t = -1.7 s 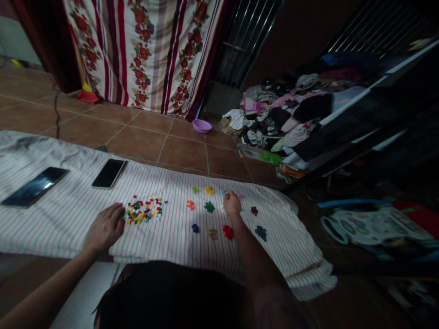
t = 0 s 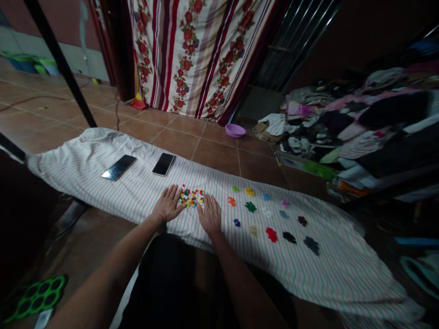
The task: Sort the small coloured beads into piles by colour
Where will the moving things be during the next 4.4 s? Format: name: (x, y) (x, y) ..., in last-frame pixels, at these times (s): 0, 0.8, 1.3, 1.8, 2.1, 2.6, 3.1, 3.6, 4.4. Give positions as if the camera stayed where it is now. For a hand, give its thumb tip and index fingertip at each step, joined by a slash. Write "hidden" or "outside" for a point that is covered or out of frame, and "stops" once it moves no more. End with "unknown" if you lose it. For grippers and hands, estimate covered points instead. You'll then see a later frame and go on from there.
left hand: (183, 205)/(181, 190) (186, 198)/(183, 185) (193, 197)/(196, 186) (186, 195)/(182, 187) (184, 203)/(185, 190) (190, 209)/(188, 215) (191, 202)/(192, 205) (185, 203)/(186, 206) (190, 203)/(189, 207)
right hand: (199, 205)/(203, 195) (208, 199)/(208, 188) (205, 194)/(201, 184) (217, 190)/(210, 197) (208, 194)/(201, 198) (204, 198)/(201, 210) (203, 195)/(194, 199) (195, 203)/(192, 201) (190, 202)/(190, 202)

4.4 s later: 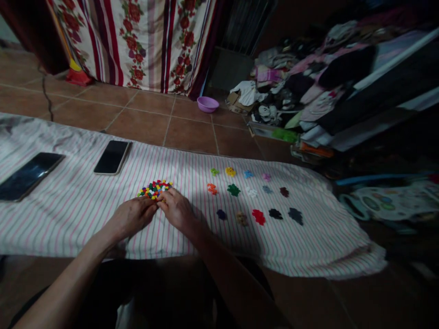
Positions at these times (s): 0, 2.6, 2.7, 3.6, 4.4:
left hand: (156, 206)/(157, 209) (152, 192)/(155, 188) (150, 191)/(154, 187) (139, 192)/(145, 185) (140, 195)/(150, 195)

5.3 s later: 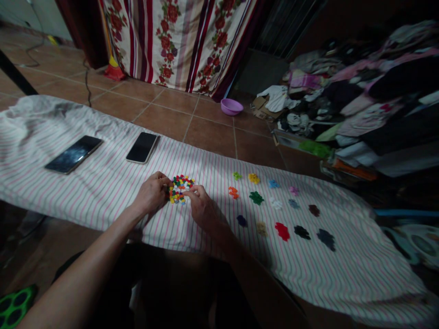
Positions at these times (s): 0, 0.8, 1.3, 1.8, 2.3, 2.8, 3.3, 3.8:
small purple bead: hidden hidden hidden hidden (234, 203) (242, 215) hidden hidden
left hand: (164, 187)/(172, 186) (165, 183)/(173, 176) (167, 183)/(172, 179) stops
right hand: (193, 198)/(182, 194) (186, 195)/(180, 189) (184, 195)/(180, 195) (186, 198)/(181, 197) (239, 205)/(233, 204) (250, 217)/(242, 217) (248, 214)/(239, 215) (250, 210)/(239, 210)

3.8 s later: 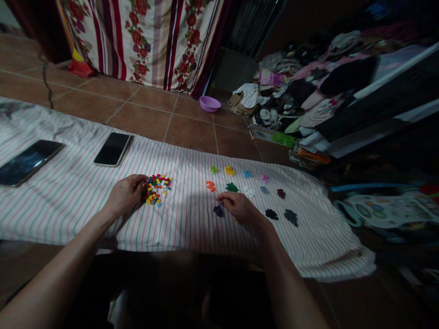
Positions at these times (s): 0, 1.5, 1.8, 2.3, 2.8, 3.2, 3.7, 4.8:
left hand: (145, 181)/(149, 181) (135, 188)/(147, 187) (140, 192)/(149, 190) (138, 193)/(149, 195) (142, 196)/(152, 195) (148, 196)/(157, 195) (149, 197)/(155, 194) (151, 185)/(156, 182)
right hand: (226, 200)/(217, 202) (175, 192)/(167, 192) (176, 193)/(167, 193) (176, 193)/(168, 193) (176, 193)/(167, 193) (176, 194)/(167, 193) (176, 195)/(169, 195) (227, 184)/(223, 181)

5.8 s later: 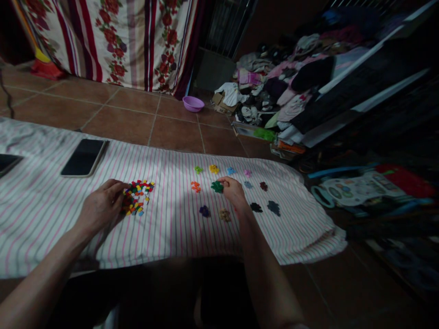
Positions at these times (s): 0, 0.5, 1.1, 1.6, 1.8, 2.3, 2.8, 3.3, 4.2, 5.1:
right hand: (225, 184)/(217, 182) (210, 175)/(205, 173) (150, 190)/(141, 188) (138, 193)/(131, 191) (135, 194)/(130, 193) (135, 194)/(130, 195) (152, 194)/(149, 201) (214, 180)/(211, 182) (222, 185)/(217, 183) (167, 195)/(158, 194)

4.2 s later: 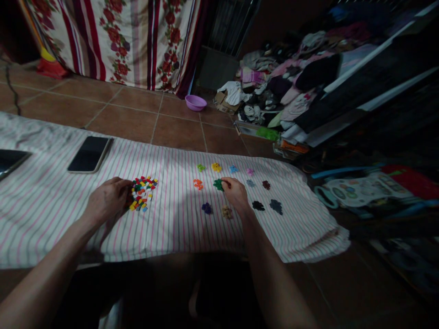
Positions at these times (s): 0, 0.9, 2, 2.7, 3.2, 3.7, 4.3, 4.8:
left hand: (127, 188)/(132, 187) (129, 188)/(136, 186) (124, 192)/(133, 191) (123, 189)/(131, 191) (123, 188)/(128, 188) (123, 187)/(129, 186) (120, 187)/(121, 183) (120, 186)/(121, 183)
right hand: (224, 183)/(219, 181) (170, 192)/(161, 191) (139, 189)/(134, 189) (133, 190)/(134, 191) (133, 189)/(132, 191) (163, 188)/(160, 190) (265, 203)/(258, 198) (267, 210)/(258, 202)

